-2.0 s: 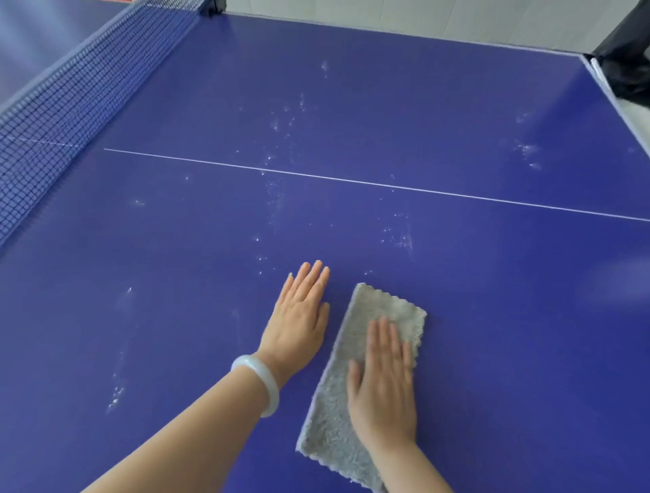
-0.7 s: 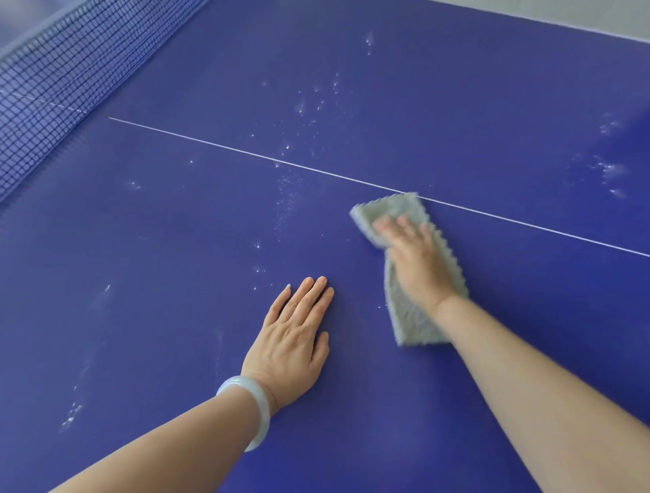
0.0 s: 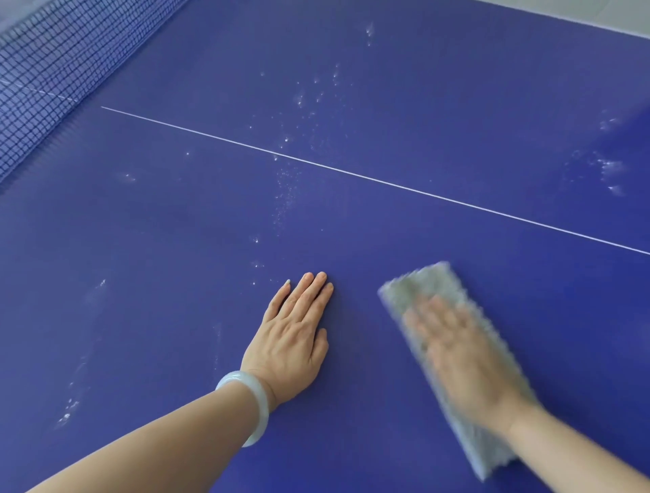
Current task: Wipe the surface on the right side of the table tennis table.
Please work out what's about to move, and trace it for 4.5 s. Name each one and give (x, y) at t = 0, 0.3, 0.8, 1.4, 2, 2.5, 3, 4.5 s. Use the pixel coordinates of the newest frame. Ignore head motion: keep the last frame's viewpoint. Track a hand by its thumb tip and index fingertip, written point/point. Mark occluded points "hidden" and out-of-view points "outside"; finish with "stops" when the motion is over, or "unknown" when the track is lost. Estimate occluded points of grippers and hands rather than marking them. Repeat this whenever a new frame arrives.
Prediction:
gray cleaning cloth: (459, 366) (406, 345) (380, 315) (330, 216) (282, 276) (286, 347) (289, 434) (334, 426)
left hand: (319, 327)/(328, 282) (319, 326)/(326, 282) (315, 327)/(325, 282) (207, 306)/(196, 271) (199, 306)/(195, 268) (202, 309)/(198, 270) (209, 308)/(197, 271) outside/(153, 429)
right hand: (436, 343)/(414, 305) (381, 321)/(370, 285) (353, 290)/(355, 256) (308, 192)/(308, 163) (253, 261)/(239, 231) (245, 334)/(237, 296) (249, 405)/(250, 356) (305, 387)/(327, 345)

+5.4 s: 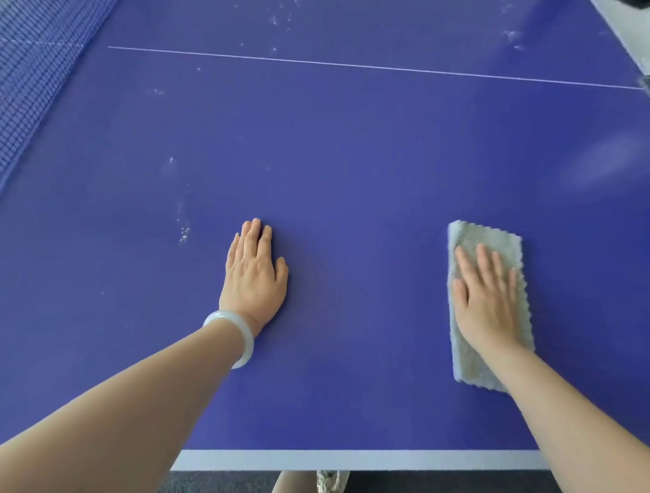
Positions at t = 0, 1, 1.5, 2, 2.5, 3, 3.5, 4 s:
gray cleaning cloth: (490, 307) (427, 365) (447, 398) (424, 381) (251, 382) (197, 405) (216, 421) (206, 398)
left hand: (275, 255)/(261, 224) (278, 310)/(270, 273) (276, 311)/(271, 274) (271, 309)/(269, 273) (195, 310)/(195, 275) (231, 392)/(231, 343) (253, 410)/(255, 359) (242, 373)/(240, 325)
right hand: (462, 278)/(463, 250) (396, 341)/(392, 302) (411, 377)/(399, 335) (389, 355)/(393, 315) (269, 336)/(264, 295) (294, 294)/(308, 265) (285, 299)/(308, 266) (266, 275)/(289, 249)

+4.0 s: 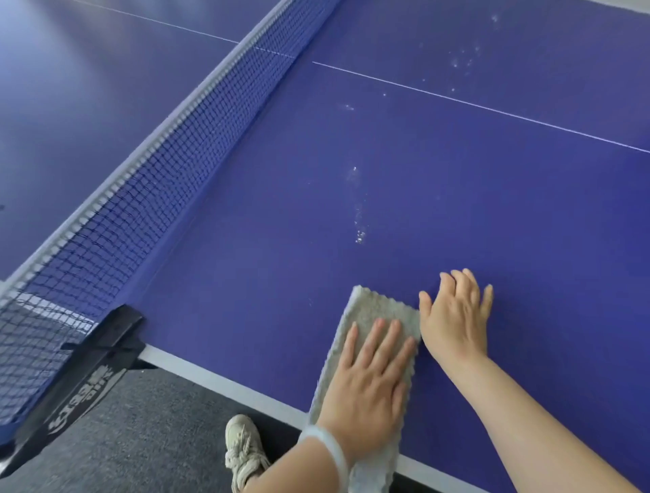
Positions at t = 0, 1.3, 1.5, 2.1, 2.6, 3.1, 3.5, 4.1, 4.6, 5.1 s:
gray cleaning cloth: (366, 391) (357, 299) (334, 224) (376, 278) (409, 242) (394, 232) (348, 180) (352, 165) (354, 164) (388, 130)
left hand: (402, 382)/(408, 337) (396, 300)/(416, 269) (364, 214)/(373, 188) (408, 285)/(423, 253) (440, 251)/(459, 228) (421, 224)/(424, 196) (368, 163)/(366, 142) (376, 152)/(379, 130) (378, 155)/(382, 132) (412, 116)/(416, 100)
right hand: (426, 298)/(450, 280) (419, 261)/(432, 247) (416, 262)/(432, 247) (474, 232)/(494, 213) (489, 199)/(516, 196) (481, 203)/(518, 197) (482, 201)/(516, 195) (484, 198)/(515, 197) (451, 144)/(475, 136) (446, 147)/(463, 137)

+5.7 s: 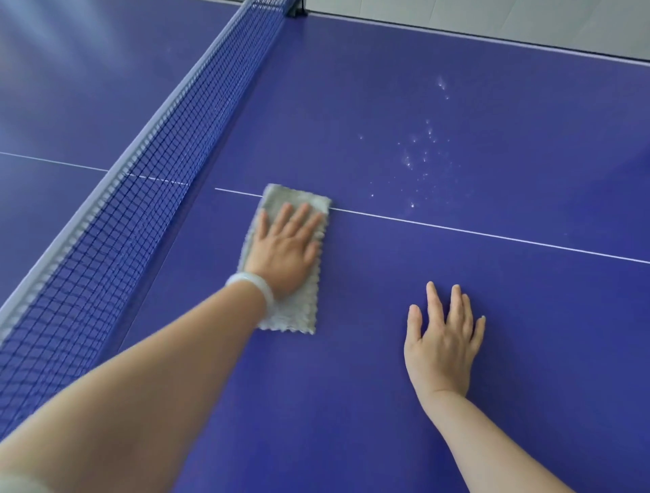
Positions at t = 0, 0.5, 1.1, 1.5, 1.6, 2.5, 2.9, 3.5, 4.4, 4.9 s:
gray cleaning cloth: (285, 258) (307, 413) (232, 393) (215, 255) (208, 243) (168, 409) (172, 477) (177, 447) outside outside
left hand: (314, 238)/(316, 210) (343, 397)/(355, 349) (270, 358)/(267, 313) (242, 232)/(242, 205) (233, 221)/(229, 196) (201, 367)/(190, 323) (217, 433)/(210, 377) (211, 412)/(206, 360) outside outside
right hand: (417, 309)/(436, 287) (413, 311)/(435, 288) (323, 314)/(350, 283) (323, 315)/(344, 288) (323, 315)/(343, 287) (322, 316)/(341, 286) (320, 318)/(341, 287) outside/(272, 453) outside/(272, 453) outside/(270, 453)

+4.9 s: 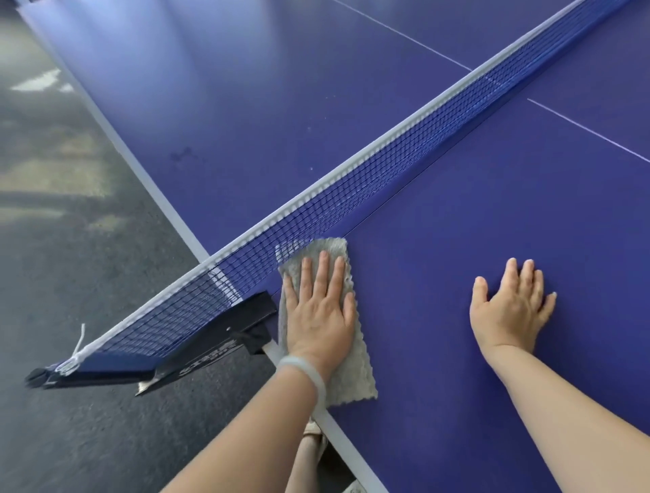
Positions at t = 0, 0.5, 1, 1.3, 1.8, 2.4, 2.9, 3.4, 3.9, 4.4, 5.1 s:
gray cleaning cloth: (325, 321) (328, 367) (412, 375) (531, 421) (504, 467) (515, 388) (497, 359) (491, 281) (578, 248) (587, 225) (521, 184)
left hand: (345, 292)/(334, 255) (351, 336)/(334, 295) (352, 299)/(357, 266) (369, 294)/(365, 261) (358, 294)/(364, 263) (363, 298)/(362, 266) (454, 225)/(457, 203) (453, 185)/(460, 164) (455, 191)/(459, 165) stops
right hand: (483, 281)/(518, 263) (498, 278)/(508, 261) (381, 334)/(396, 295) (503, 386)/(515, 352) (468, 427)/(475, 385) (488, 353)/(490, 320) (461, 327)/(468, 293) (465, 248)/(479, 229) (562, 217)/(582, 212) (569, 195)/(585, 190) (504, 156)/(519, 142)

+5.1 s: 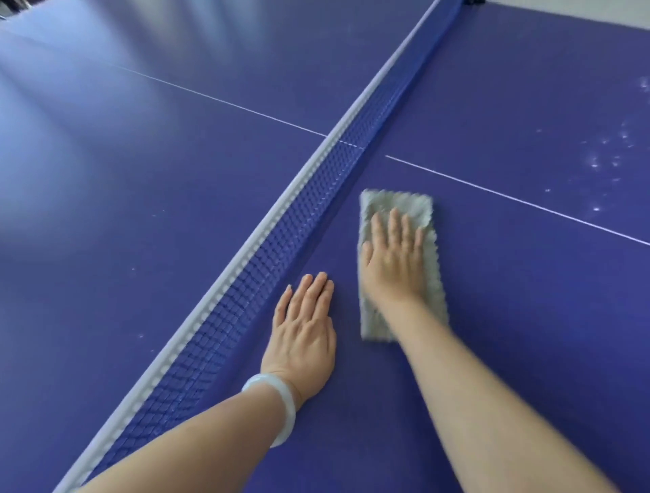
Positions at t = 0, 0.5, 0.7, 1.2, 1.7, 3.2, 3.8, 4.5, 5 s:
gray cleaning cloth: (401, 266) (381, 435) outside outside outside (580, 468) outside outside outside
left hand: (322, 314)/(325, 273) (325, 317)/(326, 279) (323, 317)/(323, 282) (364, 351)/(379, 322) (524, 377)/(512, 328) (516, 372)/(513, 332) (495, 365)/(502, 345) outside outside
right hand: (372, 241)/(384, 216) (342, 396)/(355, 352) (535, 464)/(550, 421) (437, 455)/(458, 408) outside (540, 423)/(536, 376) outside outside outside

